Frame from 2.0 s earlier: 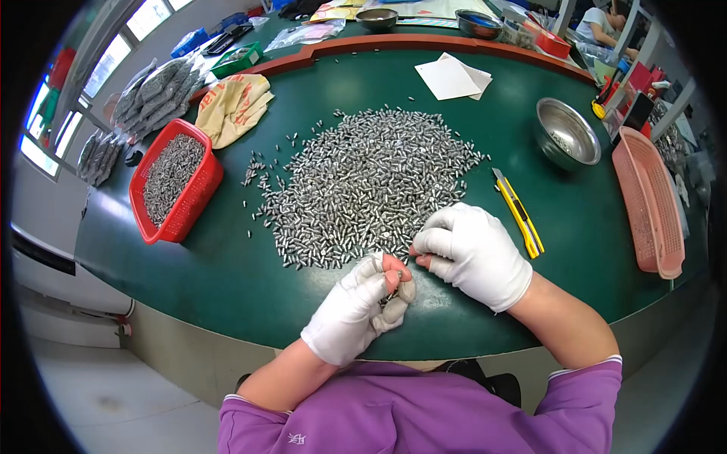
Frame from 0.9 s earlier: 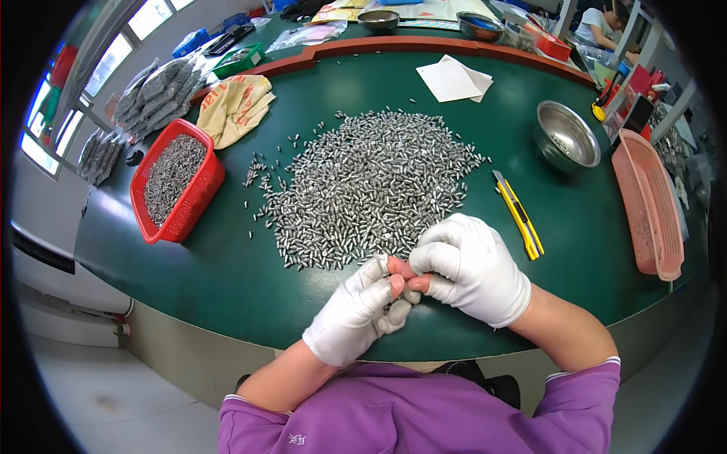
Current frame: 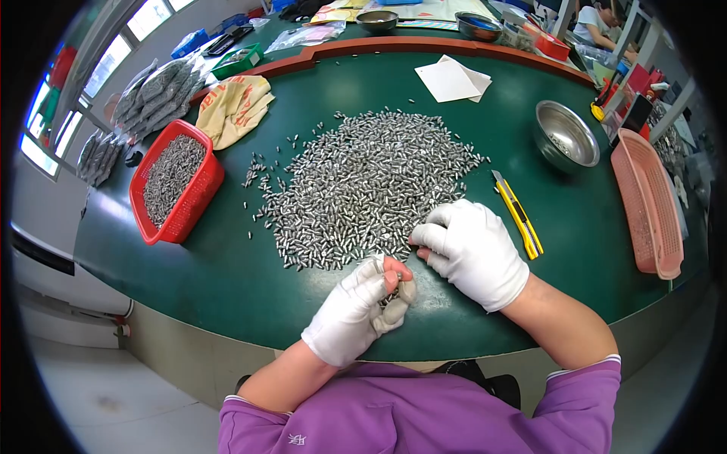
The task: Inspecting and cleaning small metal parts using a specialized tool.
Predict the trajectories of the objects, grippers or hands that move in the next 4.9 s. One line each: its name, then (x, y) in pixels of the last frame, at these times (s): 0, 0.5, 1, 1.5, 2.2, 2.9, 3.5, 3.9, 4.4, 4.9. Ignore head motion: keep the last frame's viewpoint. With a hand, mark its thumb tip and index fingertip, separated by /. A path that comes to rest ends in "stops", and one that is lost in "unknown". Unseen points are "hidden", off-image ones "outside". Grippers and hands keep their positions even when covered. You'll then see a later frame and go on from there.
handful of small metal parts: (389, 297) (387, 296) (387, 297) (385, 279) (390, 295) (384, 300) (387, 297) (389, 295) (387, 278) (389, 297)
right hand: (423, 253)/(425, 244) (441, 245)/(445, 238) (445, 245)/(448, 236) (415, 283)/(413, 269) (435, 246)/(441, 239) (437, 251)/(442, 241) (423, 260)/(421, 249) (433, 250)/(436, 244) (409, 282)/(407, 268) (427, 256)/(427, 247)

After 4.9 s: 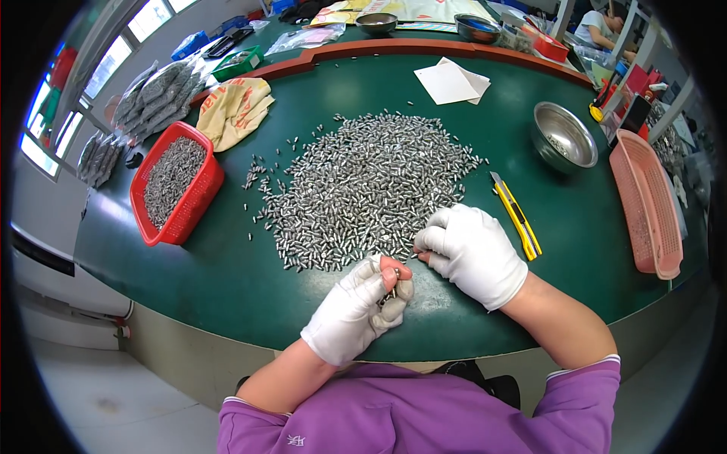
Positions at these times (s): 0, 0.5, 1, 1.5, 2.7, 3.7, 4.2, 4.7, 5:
handful of small metal parts: (387, 297) (382, 302) (381, 306) (383, 299) (383, 305) (386, 299) (388, 277) (385, 302) (386, 297)
left hand: (388, 272)/(402, 274) (387, 279)/(397, 267) (394, 273)/(403, 274) (388, 269)/(403, 266) (392, 278)/(404, 268) (387, 276)/(403, 276) (398, 284)/(405, 268) (393, 272)/(402, 276) (388, 270)/(403, 271)
right hand: (425, 257)/(426, 248) (418, 263)/(419, 253) (426, 254)/(420, 238) (422, 254)/(426, 242) (417, 268)/(419, 256) (439, 242)/(441, 234) (413, 276)/(417, 262) (435, 243)/(435, 235) (426, 252)/(429, 241)

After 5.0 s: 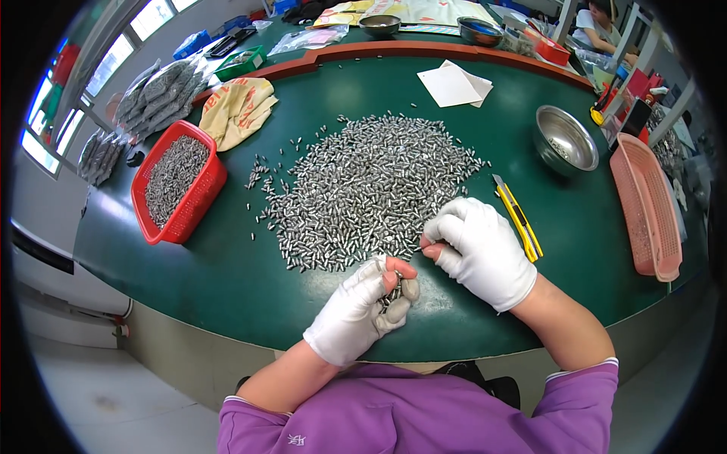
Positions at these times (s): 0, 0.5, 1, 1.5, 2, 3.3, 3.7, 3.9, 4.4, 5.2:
handful of small metal parts: (390, 297) (389, 305) (390, 299) (389, 303) (386, 307) (388, 279) (386, 301) (387, 300) (387, 280) (384, 282)
left hand: (392, 271)/(407, 272) (397, 279)/(406, 277) (392, 273)/(404, 277) (394, 278)/(408, 275) (399, 279)/(406, 273) (403, 284)/(406, 267) (393, 272)/(403, 277) (391, 272)/(405, 278) (402, 284)/(406, 268) (406, 286)/(404, 277)
right hand: (429, 254)/(433, 243) (429, 252)/(429, 241) (437, 247)/(438, 237) (432, 249)/(430, 239) (421, 271)/(425, 256) (413, 283)/(410, 267) (446, 237)/(444, 227) (444, 242)/(444, 233) (413, 285)/(412, 269) (419, 279)/(422, 266)

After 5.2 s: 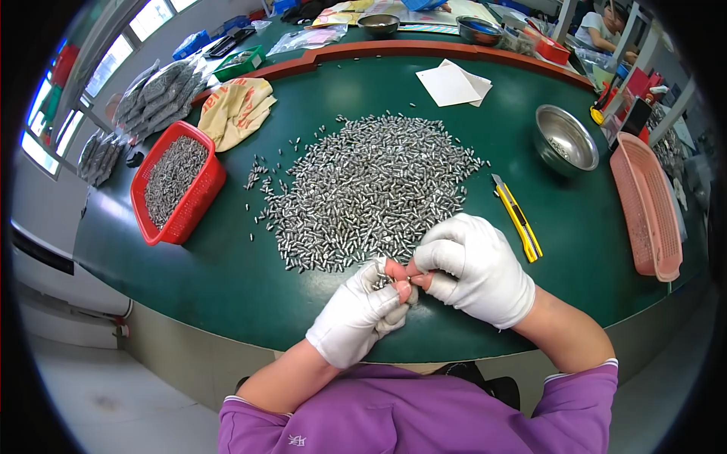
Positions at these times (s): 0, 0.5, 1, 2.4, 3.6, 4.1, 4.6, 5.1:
yellow utility knife: (518, 218) (518, 218) (518, 218) (518, 218) (448, 333) (388, 339) stops
small silver metal part: (409, 277) hidden hidden hidden (366, 321) (370, 324) stops
left hand: (405, 287)/(403, 277) (405, 284)/(407, 276) (403, 282)/(406, 272) (155, 148)/(157, 151) (360, 325)/(357, 320) (356, 324)/(353, 321) stops
right hand: (418, 280)/(421, 266) (436, 249)/(440, 237) (436, 242)/(435, 220) (427, 238)/(421, 234) (474, 329)/(483, 294) (415, 377)/(400, 335) (420, 380)/(400, 338) (426, 376)/(402, 337)

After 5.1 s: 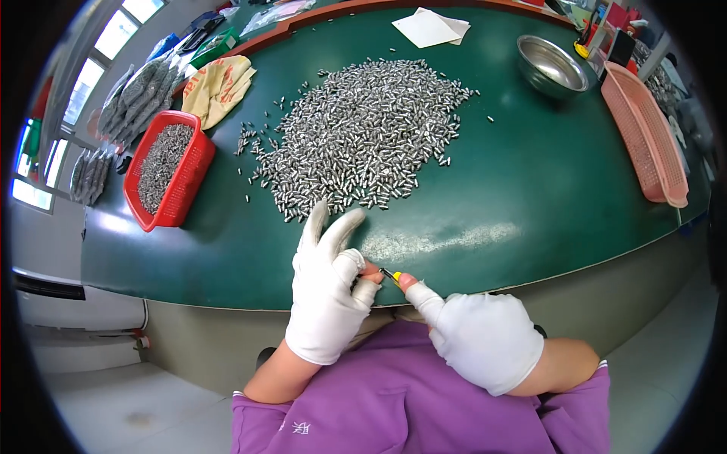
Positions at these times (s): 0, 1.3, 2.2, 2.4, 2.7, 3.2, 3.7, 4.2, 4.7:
yellow utility knife: (394, 277) (550, 147) stops
small silver metal part: (379, 271) (391, 212) (371, 211) hidden hidden hidden hidden hidden hidden
left hand: (366, 273)/(360, 271) (382, 218)/(387, 209) (366, 215)/(372, 213) (363, 217)/(370, 205) (379, 217)/(382, 212) (373, 213)/(383, 218) (375, 213)/(386, 215) (380, 213)/(386, 215) (368, 213)/(382, 215)
right hand: (444, 316)/(413, 277) (399, 209)/(398, 198) (419, 181)/(416, 173) (416, 197)/(414, 190) (408, 207)/(407, 195) (416, 201)/(412, 191) (414, 200)/(415, 190) (405, 203)/(399, 192) (400, 225)/(394, 211)

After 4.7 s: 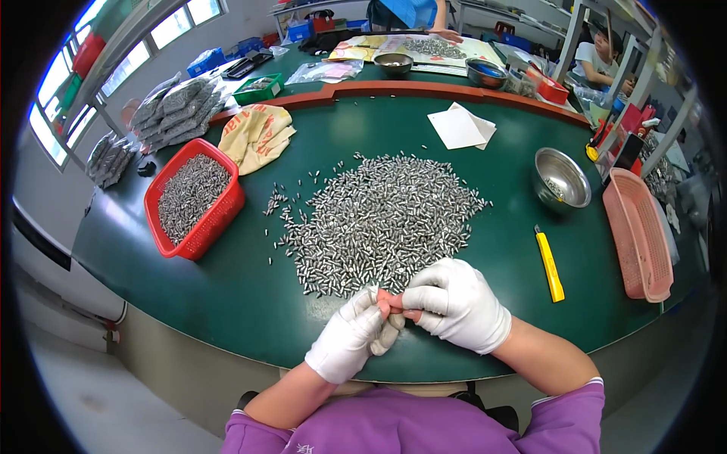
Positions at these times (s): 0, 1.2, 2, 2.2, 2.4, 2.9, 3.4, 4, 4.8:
right hand: (408, 315)/(406, 303) (429, 283)/(430, 277) (433, 276)/(429, 268) (429, 287)/(422, 277) (412, 309)/(408, 294) (415, 316)/(410, 308) (473, 228)/(477, 221) (449, 301)/(440, 302) (429, 285)/(427, 275)

